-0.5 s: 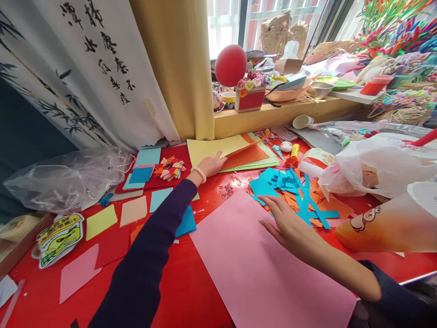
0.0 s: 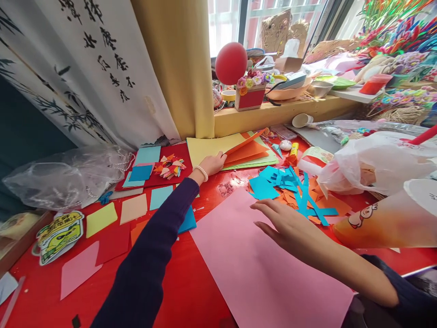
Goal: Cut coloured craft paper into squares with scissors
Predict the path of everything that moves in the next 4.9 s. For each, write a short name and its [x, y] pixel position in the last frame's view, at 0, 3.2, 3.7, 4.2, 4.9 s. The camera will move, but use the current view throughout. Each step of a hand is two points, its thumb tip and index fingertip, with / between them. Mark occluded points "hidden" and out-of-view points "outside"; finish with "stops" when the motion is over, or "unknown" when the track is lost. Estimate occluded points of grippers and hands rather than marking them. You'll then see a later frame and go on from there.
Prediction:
large light green paper sheets: [259, 160] hidden hidden [244, 152] [246, 143]
large orange and blue paper sheets: [246, 146] [228, 132] [229, 131] [230, 132] [233, 141]
left hand: [224, 163]/[224, 159] [209, 160]/[218, 151] [209, 160]/[218, 151] [209, 160]/[219, 154] [226, 165]/[220, 160]

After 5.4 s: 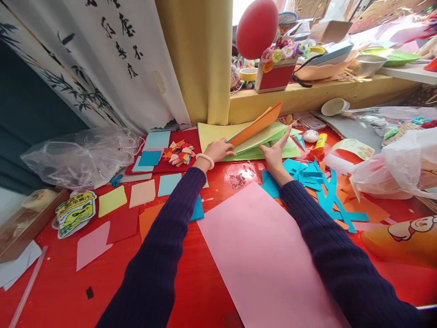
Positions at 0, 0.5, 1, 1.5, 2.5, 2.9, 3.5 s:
large light green paper sheets: [261, 139] [264, 140] [264, 140] [265, 140] [263, 133] [263, 136] [259, 122]
large orange and blue paper sheets: [256, 126] [258, 128] [258, 127] [259, 127] [255, 122] [258, 126] [244, 116]
left hand: [236, 153]/[233, 149] [236, 155]/[233, 150] [235, 155]/[233, 150] [233, 153]/[232, 150] [230, 149]/[229, 150] [234, 151]/[230, 152] [229, 146]/[227, 152]
right hand: [259, 146]/[267, 128] [247, 150]/[251, 147] [246, 151]/[247, 148] [243, 154]/[246, 149] [244, 143]/[242, 145] stops

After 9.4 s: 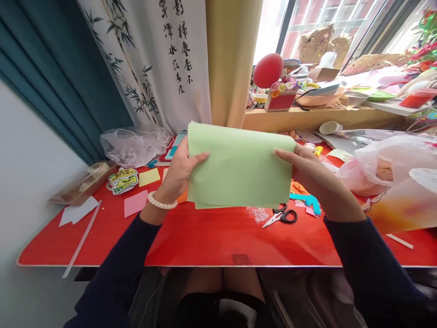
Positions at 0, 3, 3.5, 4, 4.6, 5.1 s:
large pink paper sheet: hidden [204, 261] [210, 259] [247, 257] [252, 253] [252, 255]
large light green paper sheets: [239, 168] [251, 157] stops
right hand: [275, 149]/[267, 146] [262, 234]/[253, 211] [271, 267]/[259, 242] [276, 284]/[248, 273] [277, 292]/[254, 275] [278, 308]/[256, 280]

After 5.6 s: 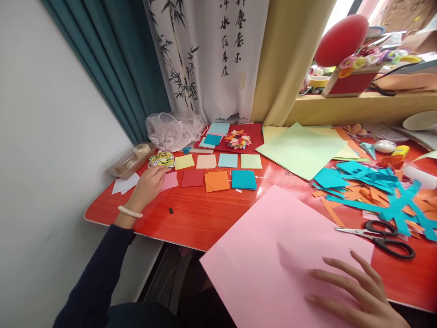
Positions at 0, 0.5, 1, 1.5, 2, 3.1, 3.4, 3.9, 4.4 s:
large pink paper sheet: [283, 262] [291, 260] [301, 265] [308, 272] [304, 257] [303, 258] stops
left hand: [167, 176]/[173, 170] [204, 193]/[205, 176] unknown
right hand: [338, 315]/[310, 302] [330, 279]/[318, 276] [366, 292]/[331, 263] [357, 291]/[339, 266] [342, 275]/[326, 256] stops

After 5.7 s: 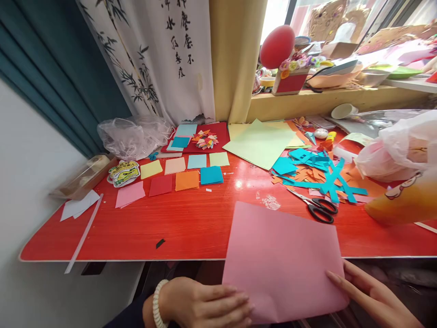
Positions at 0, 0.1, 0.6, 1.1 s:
large pink paper sheet: [283, 260] [276, 255] [263, 242] [269, 230]
left hand: [230, 327]/[249, 319] [223, 323]/[243, 311] [218, 300]/[240, 290] [197, 166]/[199, 163]
right hand: [325, 268]/[310, 262] [320, 263]/[310, 260] [302, 202]/[304, 204] [294, 201]/[294, 199]

